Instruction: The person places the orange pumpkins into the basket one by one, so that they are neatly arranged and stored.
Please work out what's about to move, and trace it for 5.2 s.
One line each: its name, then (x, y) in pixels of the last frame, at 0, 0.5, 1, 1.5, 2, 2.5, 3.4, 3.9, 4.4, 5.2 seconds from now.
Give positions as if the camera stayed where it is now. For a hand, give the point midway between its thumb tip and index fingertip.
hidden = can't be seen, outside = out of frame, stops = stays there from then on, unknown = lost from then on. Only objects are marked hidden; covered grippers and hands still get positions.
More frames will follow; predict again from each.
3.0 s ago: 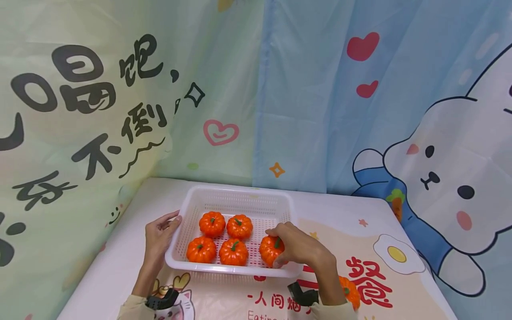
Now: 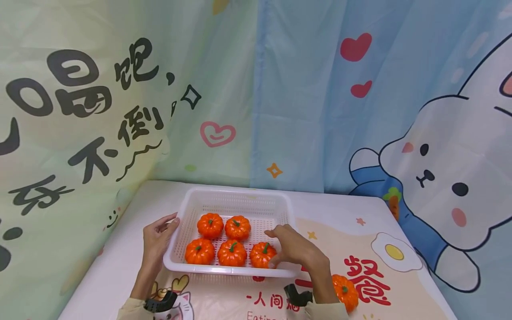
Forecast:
small orange pumpkin: (342, 293) (342, 293) (342, 293) (342, 293) (342, 293) (340, 293) (340, 292) (338, 279) (335, 271) (327, 258)
right hand: (273, 247) (285, 241) (305, 247) (319, 260) (332, 274) (336, 284) (340, 286) (337, 274) (334, 266) (327, 253)

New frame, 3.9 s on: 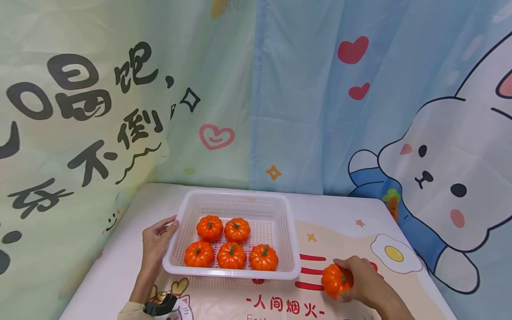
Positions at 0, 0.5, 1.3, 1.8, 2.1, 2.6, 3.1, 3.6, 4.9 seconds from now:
small orange pumpkin: (338, 281) (334, 273) (326, 260) (322, 255) (317, 250) (309, 244) (301, 238) (291, 236) (275, 228)
right hand: (337, 276) (333, 268) (326, 255) (322, 251) (317, 247) (310, 242) (302, 236) (294, 234) (278, 226)

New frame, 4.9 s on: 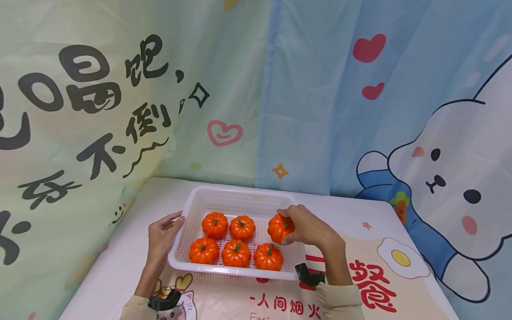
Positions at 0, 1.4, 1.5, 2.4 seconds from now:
small orange pumpkin: (282, 228) (271, 227) stops

